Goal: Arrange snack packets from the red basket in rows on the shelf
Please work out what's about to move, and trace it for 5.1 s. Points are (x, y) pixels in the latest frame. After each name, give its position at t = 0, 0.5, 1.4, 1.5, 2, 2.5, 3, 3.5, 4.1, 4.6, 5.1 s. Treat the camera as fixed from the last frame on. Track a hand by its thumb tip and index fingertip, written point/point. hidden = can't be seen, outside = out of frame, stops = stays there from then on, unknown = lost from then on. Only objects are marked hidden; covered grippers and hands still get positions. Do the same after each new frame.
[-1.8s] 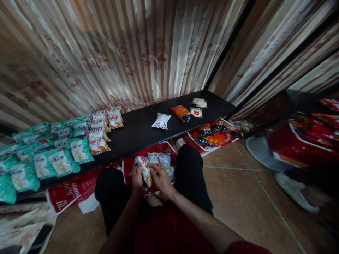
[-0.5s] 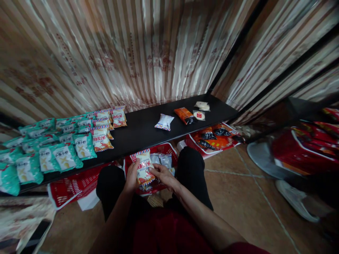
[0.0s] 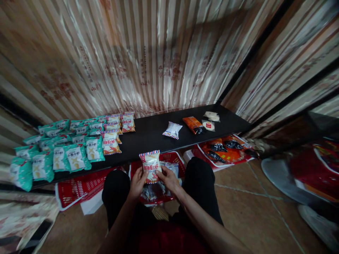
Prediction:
cream snack packet with striped edges: (151, 167) (144, 155) (138, 137) (138, 136) (135, 131) (128, 128) stops
left hand: (148, 170)/(147, 167) (141, 164)/(138, 158) (135, 150)/(132, 142) (136, 150)/(132, 141) (134, 145)/(130, 135) (132, 143)/(128, 133) (131, 141)/(126, 132) (131, 141)/(126, 131) (132, 141)/(128, 131) (140, 143)/(138, 134) (151, 157)/(153, 149)
right hand: (155, 171)/(153, 169) (145, 161)/(144, 160) (139, 141)/(140, 141) (139, 140)/(139, 141) (135, 136)/(135, 136) unknown

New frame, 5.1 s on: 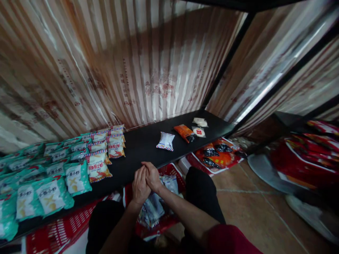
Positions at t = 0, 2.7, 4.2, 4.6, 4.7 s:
left hand: (147, 178)/(147, 168) (146, 192)/(148, 197) (140, 195)/(140, 196) stops
right hand: (146, 169)/(140, 164) (156, 199)/(154, 200) (160, 215)/(155, 207) (163, 214)/(157, 204) (163, 215)/(157, 205)

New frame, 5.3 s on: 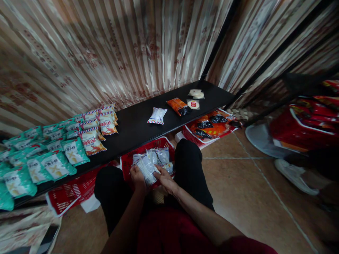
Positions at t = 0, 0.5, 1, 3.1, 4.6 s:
cream snack packet with striped edges: (148, 170) (148, 168) (148, 166) (144, 163) (149, 162)
left hand: (136, 166)/(136, 164) (140, 169)/(140, 163) (141, 166)/(141, 162) (138, 157)/(142, 161) (144, 159)/(147, 161)
right hand: (153, 173)/(150, 166) (154, 173)/(150, 164) (152, 175)/(150, 163) (149, 184)/(142, 175) (153, 162)/(153, 161)

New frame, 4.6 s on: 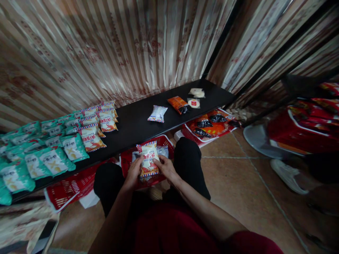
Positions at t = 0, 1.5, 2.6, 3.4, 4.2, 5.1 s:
cream snack packet with striped edges: (149, 159) (135, 159) (127, 152) (122, 137) (114, 129) (109, 129)
left hand: (144, 156)/(146, 158) (135, 165)/(134, 160) (127, 159)/(127, 156) (118, 148)/(115, 143) (116, 145)/(112, 137) (115, 146)/(111, 136)
right hand: (152, 160)/(152, 159) (137, 143)/(140, 151) (126, 154)/(127, 154) (120, 139)/(123, 138) (114, 132)/(116, 131) (114, 133)/(114, 125)

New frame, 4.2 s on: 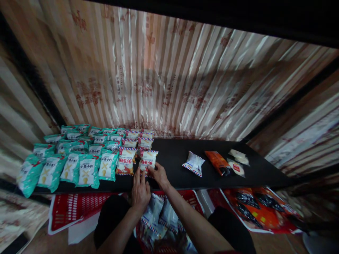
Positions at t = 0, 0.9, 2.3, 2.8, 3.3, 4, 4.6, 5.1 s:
cream snack packet with striped edges: hidden hidden hidden hidden hidden hidden (190, 249) (188, 237)
left hand: (145, 182)/(144, 170) (144, 181)/(145, 169) (148, 180)/(149, 169) (149, 180)/(150, 168) (155, 187)/(158, 177) (175, 224)/(176, 218) (189, 247)/(184, 236) (182, 233)/(181, 225)
right hand: (148, 166)/(148, 164) (147, 165)/(149, 157) (148, 163)/(151, 156) (149, 163)/(150, 157) (159, 174)/(156, 169) (195, 220)/(188, 216) (198, 236)/(189, 229) (201, 228)/(196, 219)

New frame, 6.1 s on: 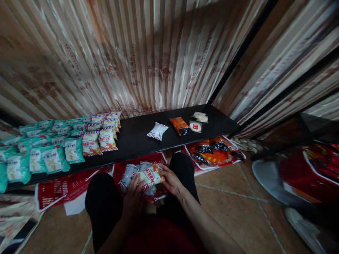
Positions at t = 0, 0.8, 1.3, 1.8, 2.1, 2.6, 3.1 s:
left hand: (141, 191)/(145, 182) (144, 186)/(145, 180) (144, 188)/(147, 183) (146, 183)/(146, 176) (146, 178)/(146, 171) (146, 171)/(146, 166) (144, 166)/(143, 166)
right hand: (158, 173)/(157, 164) (158, 170)/(158, 165) (158, 171)/(157, 170) (157, 170)/(155, 172) (153, 172)/(152, 172) (152, 177)/(148, 174) (153, 172)/(150, 176)

